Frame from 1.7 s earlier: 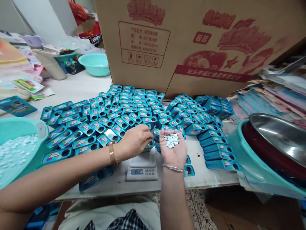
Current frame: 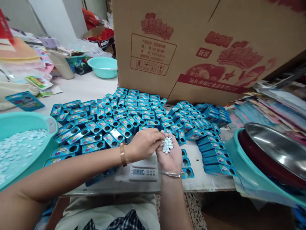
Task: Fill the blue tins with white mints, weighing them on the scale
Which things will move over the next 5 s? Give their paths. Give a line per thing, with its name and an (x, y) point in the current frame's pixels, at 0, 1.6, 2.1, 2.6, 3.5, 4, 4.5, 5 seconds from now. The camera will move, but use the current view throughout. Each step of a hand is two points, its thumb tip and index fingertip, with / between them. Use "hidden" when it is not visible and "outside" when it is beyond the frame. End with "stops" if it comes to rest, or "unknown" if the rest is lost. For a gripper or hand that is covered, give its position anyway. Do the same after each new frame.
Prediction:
handful of white mints: (167, 145) hidden hidden (180, 154) hidden hidden (194, 160) (184, 153)
blue mint tin: (25, 102) (20, 103) (18, 91) (125, 125) (150, 151) stops
left hand: (162, 141)/(163, 142) (29, 98)/(25, 96) (16, 86)/(10, 84) (119, 130)/(123, 116) (36, 104)/(33, 100) (44, 110)/(40, 107) (37, 78)/(34, 77) (116, 156)/(121, 133)

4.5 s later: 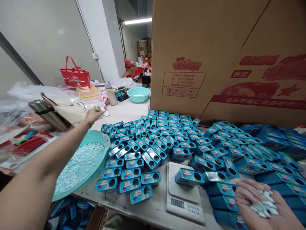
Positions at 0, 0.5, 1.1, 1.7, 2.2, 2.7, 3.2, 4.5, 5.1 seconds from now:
handful of white mints: (264, 204) (244, 189) (224, 171) (219, 170) (220, 171) (223, 169) (220, 171) (220, 173) (221, 175)
blue mint tin: (190, 178) (190, 178) (195, 175) (194, 175) (195, 175) (195, 175) (196, 175) hidden hidden
left hand: (108, 108)/(106, 108) (166, 175)/(168, 153) (204, 188)/(205, 166) (204, 183)/(205, 170) (205, 185)/(204, 171) (204, 186)/(203, 169) (205, 186)/(204, 170) (217, 175)/(216, 171) (217, 175)/(213, 177)
right hand: (259, 188)/(268, 188) (247, 176)/(249, 180) (236, 160)/(229, 163) (229, 160)/(222, 162) (231, 160)/(223, 162) (231, 159)/(225, 162) (231, 159)/(223, 162) (227, 162)/(225, 163) (225, 165)/(227, 165)

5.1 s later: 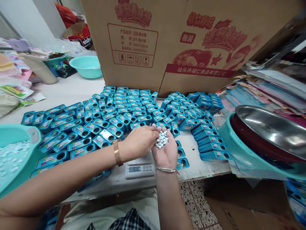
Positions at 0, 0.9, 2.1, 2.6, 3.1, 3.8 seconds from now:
handful of white mints: (162, 139) (161, 140) (177, 140) (164, 143) (148, 146) outside
blue mint tin: hidden (147, 149) (142, 146) (121, 149) outside (54, 202)
left hand: (157, 140)/(156, 143) (156, 139)/(153, 141) (140, 144)/(141, 132) (123, 161)/(122, 143) outside (61, 204)/(16, 205)
right hand: (165, 130)/(165, 130) (165, 131)/(166, 129) (180, 130)/(180, 132) unknown

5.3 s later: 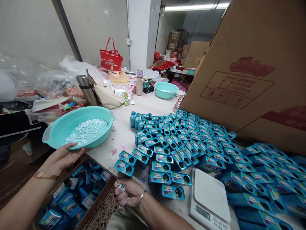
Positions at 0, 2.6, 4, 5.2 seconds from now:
handful of white mints: (121, 187) hidden (203, 168) outside
blue mint tin: (124, 168) (107, 152) hidden hidden
cluster of blue mint tins: (155, 163) (127, 153) (136, 133) hidden
left hand: (79, 145)/(83, 140) (132, 181)/(106, 160) (148, 146)/(123, 139) outside
right hand: (117, 182)/(119, 186) (150, 138)/(146, 142) (205, 156)/(200, 163) outside

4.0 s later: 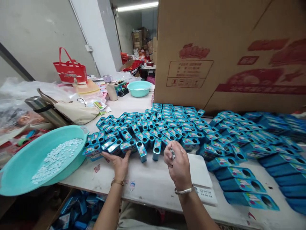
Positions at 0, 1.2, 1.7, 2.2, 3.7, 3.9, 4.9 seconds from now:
handful of white mints: (173, 153) outside hidden hidden (273, 187) (264, 179) (241, 156)
blue mint tin: hidden hidden hidden (299, 148) (198, 153) stops
blue mint tin: hidden hidden hidden hidden (188, 191) (166, 183) (162, 178)
blue mint tin: hidden hidden hidden hidden (179, 172) (160, 170) (165, 177)
cluster of blue mint tins: (114, 142) hidden hidden hidden (141, 134) stops
left hand: (130, 150)/(102, 152) (278, 151)/(273, 129) (264, 148)/(263, 139) outside (176, 188)/(195, 182) (161, 184)/(173, 176) (191, 162)/(194, 140)
right hand: (172, 142)/(170, 149) outside unknown

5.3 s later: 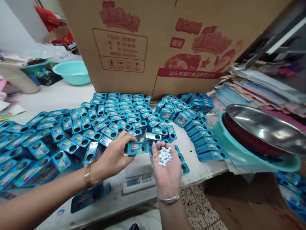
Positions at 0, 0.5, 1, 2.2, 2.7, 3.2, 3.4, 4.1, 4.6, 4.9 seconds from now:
handful of white mints: (165, 156) (153, 154) (158, 155) (158, 147) (155, 146) (155, 146) (157, 145) (163, 147) (161, 146) (159, 147)
blue mint tin: (138, 148) (144, 151) (138, 149) (131, 156) (138, 152) (139, 152) (139, 153) (134, 155) (142, 153) hidden
left hand: (132, 151)/(138, 142) (141, 152)/(154, 149) (135, 154)/(141, 145) (118, 171)/(116, 142) (141, 162)/(143, 141) (142, 159)/(146, 145) (142, 160)/(145, 144) (134, 162)/(136, 144) (138, 167)/(144, 156) (147, 156)/(150, 153)
right hand: (170, 144)/(170, 147) (156, 143)/(157, 144) (161, 145)/(162, 145) (164, 134)/(162, 138) (163, 132)/(159, 137) (163, 132)/(159, 137) (164, 131)/(161, 137) (168, 133)/(168, 139) (166, 133)/(165, 139) (164, 133)/(163, 139)

